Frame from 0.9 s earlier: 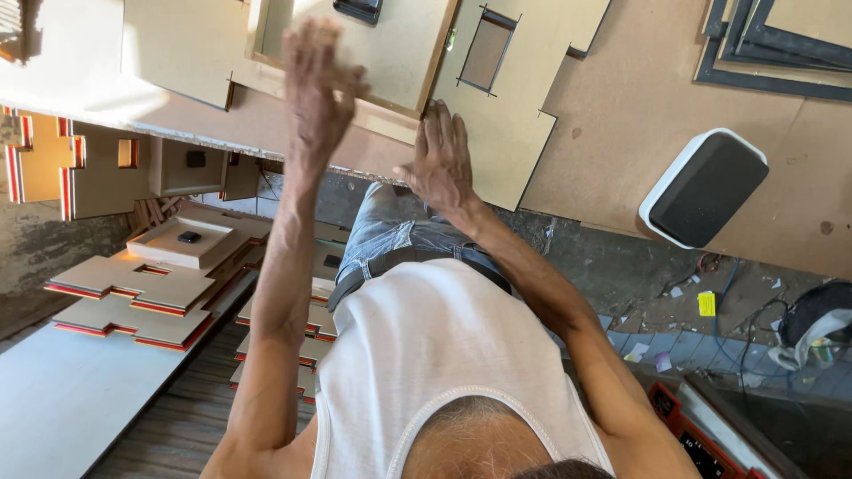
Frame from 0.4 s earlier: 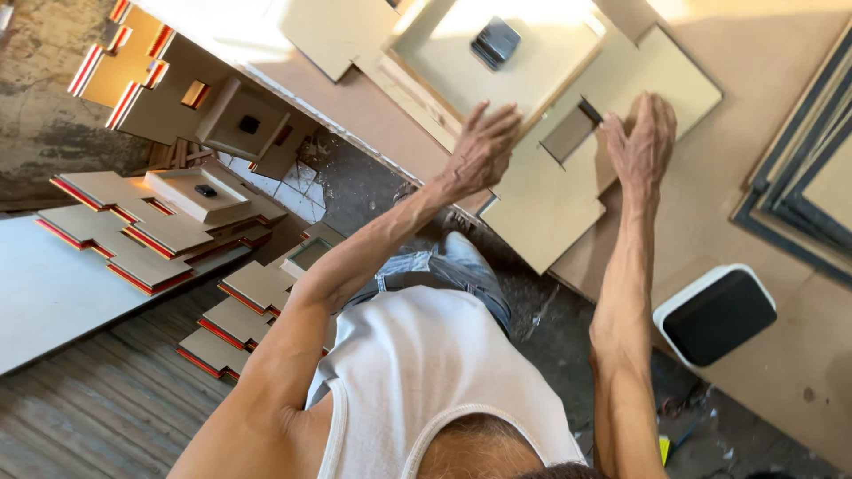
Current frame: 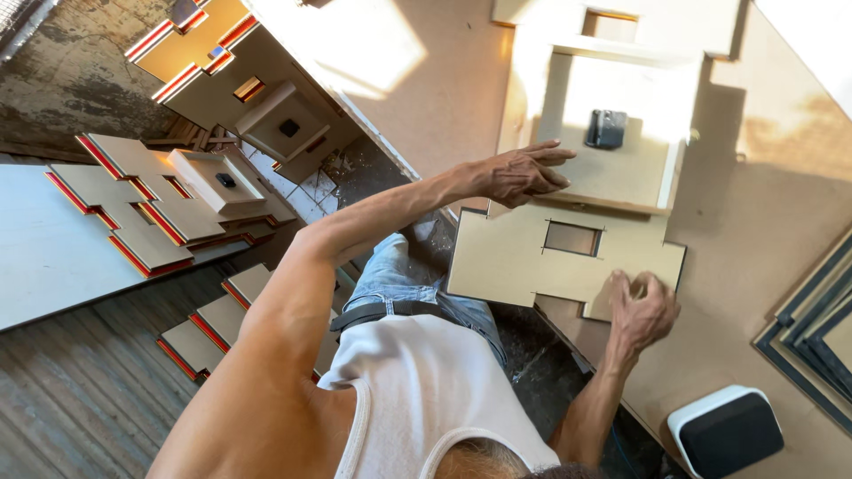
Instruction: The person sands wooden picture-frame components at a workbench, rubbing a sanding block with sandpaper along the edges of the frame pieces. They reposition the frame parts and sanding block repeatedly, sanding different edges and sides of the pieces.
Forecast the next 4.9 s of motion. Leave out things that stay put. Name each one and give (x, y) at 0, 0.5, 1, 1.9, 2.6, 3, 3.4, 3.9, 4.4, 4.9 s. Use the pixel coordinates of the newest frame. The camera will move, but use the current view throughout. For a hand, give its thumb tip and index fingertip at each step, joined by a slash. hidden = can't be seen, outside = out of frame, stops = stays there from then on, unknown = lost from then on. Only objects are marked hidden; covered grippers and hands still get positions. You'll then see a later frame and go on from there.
stepped wooden clock frame with box back: (603, 138) (626, 157) (599, 149) stops
curled tan paper strip: hidden hidden outside (598, 392) (656, 428) (684, 415) (680, 393) (695, 423) (691, 405) (686, 401)
right hand: (616, 276)/(634, 288) (583, 295)/(605, 299) (532, 275)/(574, 274) (567, 416)/(572, 413) (633, 457)/(636, 456) (662, 443)/(665, 449) outside (666, 455)/(688, 464) (660, 444)/(683, 457) (658, 442)/(656, 455)

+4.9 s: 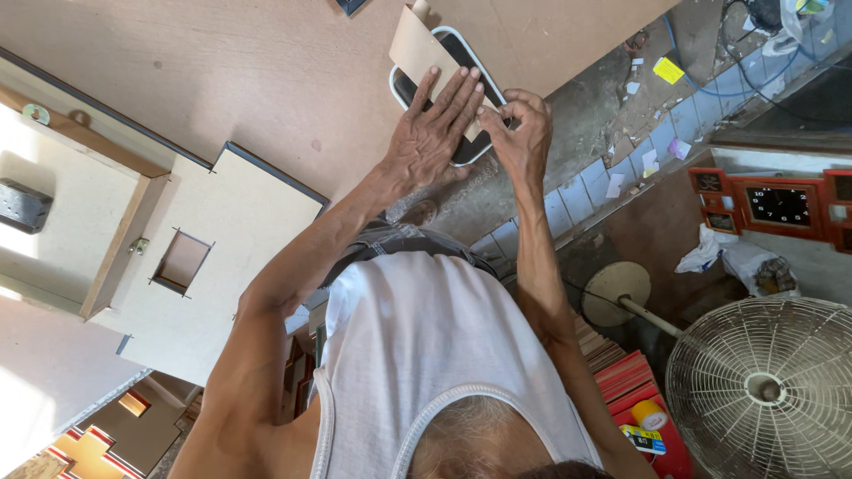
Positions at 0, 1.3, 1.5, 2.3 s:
curled tan paper strip: (437, 71) (442, 73) (458, 88) (503, 149)
left hand: (472, 176)/(480, 86) (473, 177)/(474, 77) (478, 158)/(474, 73) (494, 146)/(479, 72)
right hand: (480, 117)/(496, 121) (479, 123)/(488, 126) (496, 153)/(503, 153) (542, 206)/(543, 204)

